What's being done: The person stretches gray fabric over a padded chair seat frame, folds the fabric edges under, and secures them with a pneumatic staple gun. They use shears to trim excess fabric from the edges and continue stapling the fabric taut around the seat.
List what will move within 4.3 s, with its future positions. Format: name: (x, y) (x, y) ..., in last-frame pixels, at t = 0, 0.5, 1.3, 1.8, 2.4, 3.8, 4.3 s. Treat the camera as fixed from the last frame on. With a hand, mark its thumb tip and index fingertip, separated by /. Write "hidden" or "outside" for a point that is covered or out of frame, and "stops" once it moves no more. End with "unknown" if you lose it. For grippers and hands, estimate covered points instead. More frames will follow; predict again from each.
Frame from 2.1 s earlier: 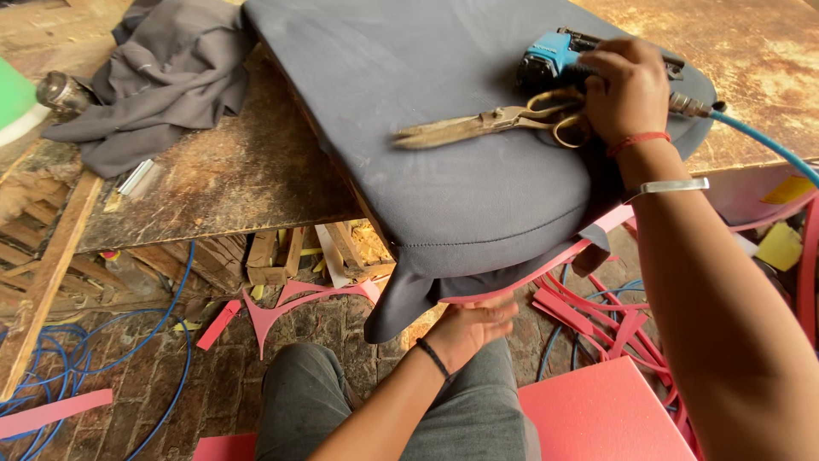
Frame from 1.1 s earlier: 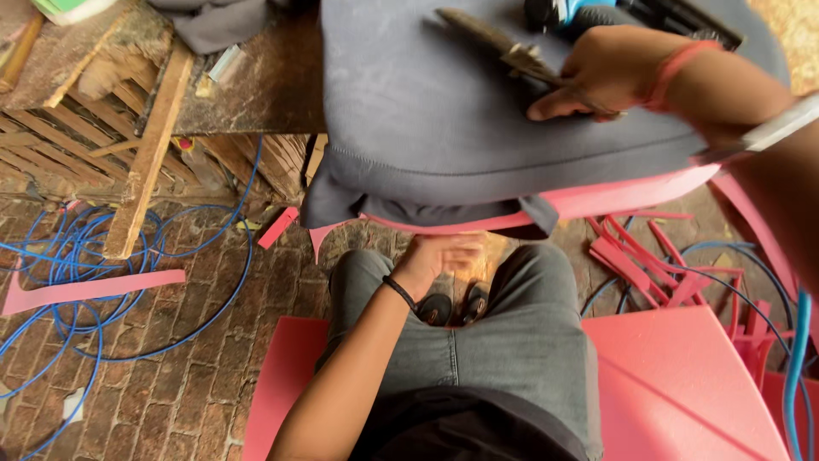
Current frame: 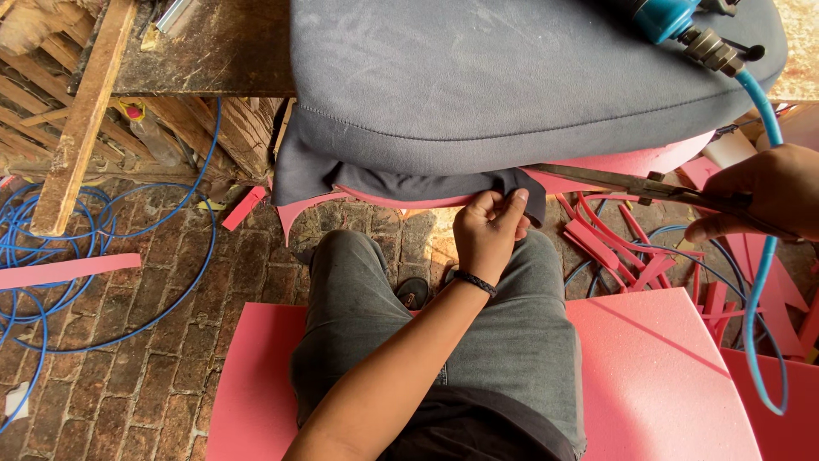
brass-handled shears: (650, 190) (647, 168) (599, 176) (588, 187) (610, 187) (574, 211) (511, 210)
gray fabric strip: (525, 192) (526, 192) (498, 200) (474, 225) (458, 207) (439, 201) (420, 207)
left hand: (523, 191)/(522, 209) (529, 196)/(515, 218) (516, 223)/(496, 236) (496, 265)/(470, 271) (446, 191)/(453, 204) (446, 212)/(440, 230) (438, 227)/(434, 245)
right hand: (703, 240)/(718, 221) (694, 215)/(704, 196) (643, 216)/(661, 200) (623, 232)/(636, 220) (648, 230)/(664, 215) (609, 258)/(618, 243) (532, 257)/(559, 251)

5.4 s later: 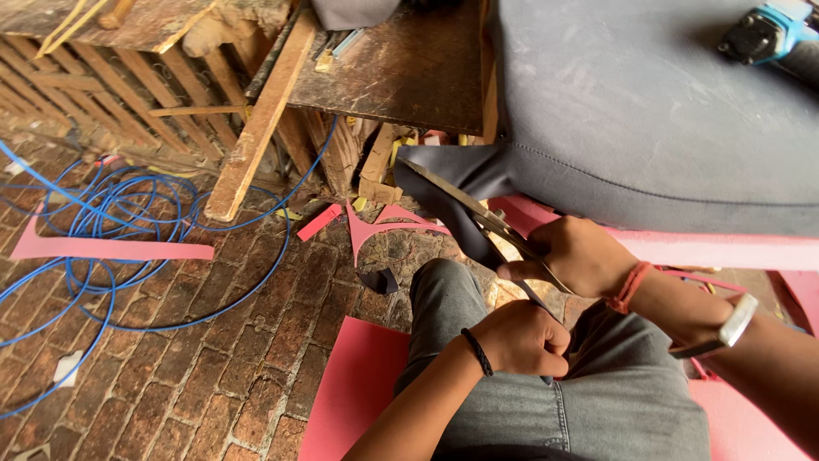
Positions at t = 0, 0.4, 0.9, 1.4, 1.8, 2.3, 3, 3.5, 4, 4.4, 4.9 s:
brass-handled shears: (493, 223) (476, 231) (466, 252) (445, 238) (468, 210) (712, 93) outside stops
blue pneumatic staple gun: (781, 38) (781, 38) (781, 38) (781, 38) (781, 38) (781, 38) hidden hidden hidden hidden outside
gray fabric-covered chair seat: (659, 115) (659, 115) (659, 115) (659, 115) (659, 115) (706, 47) outside outside stops
gray fabric strip: (471, 237) (445, 232) (407, 209) (386, 211) (345, 231) (463, 276) stops
left hand: (560, 367)/(538, 360) (537, 338)/(518, 338) (382, 189)/(379, 187) (351, 207)/(346, 208) (346, 210)/(322, 198) (464, 135)/(486, 137) (652, 259)/(615, 248) (697, 304)/(683, 264) (679, 280)/(648, 270) (662, 265)/(648, 264) (666, 261)/(653, 256)
right hand: (498, 275)/(533, 268) (477, 283)/(503, 282) (451, 310)/(478, 315) (429, 288)/(445, 298) (468, 282)/(484, 292) (709, 146)/(702, 143) outside (724, 314)/(708, 315) (664, 287)/(655, 308) outside outside

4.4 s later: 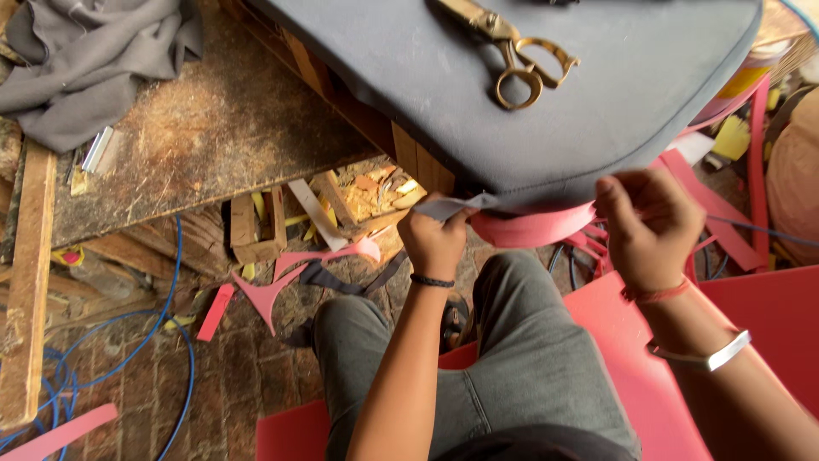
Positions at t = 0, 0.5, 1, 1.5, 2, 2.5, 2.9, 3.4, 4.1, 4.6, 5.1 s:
blue pneumatic staple gun: hidden outside (656, 36) (550, 292) (544, 279) (524, 269) (562, 275) (545, 273) (556, 285) (554, 290) (544, 268)
left hand: (472, 204)/(463, 208) (475, 198)/(463, 200) (489, 191)/(472, 196) (492, 193)/(479, 206) (490, 188)/(479, 199) (482, 194)/(482, 191) (481, 192)/(474, 195) (473, 195)/(466, 197) (495, 215)/(479, 196) (481, 170)/(468, 173) (487, 160)/(480, 169)
right hand: (600, 180)/(602, 189) outside (640, 82)/(662, 31) (572, 330)/(558, 265) (554, 312)/(546, 253) (539, 304)/(535, 245) (566, 320)/(571, 256) (555, 315)/(555, 253) (566, 329)/(567, 264) (559, 347)/(556, 273) (552, 316)/(548, 230)

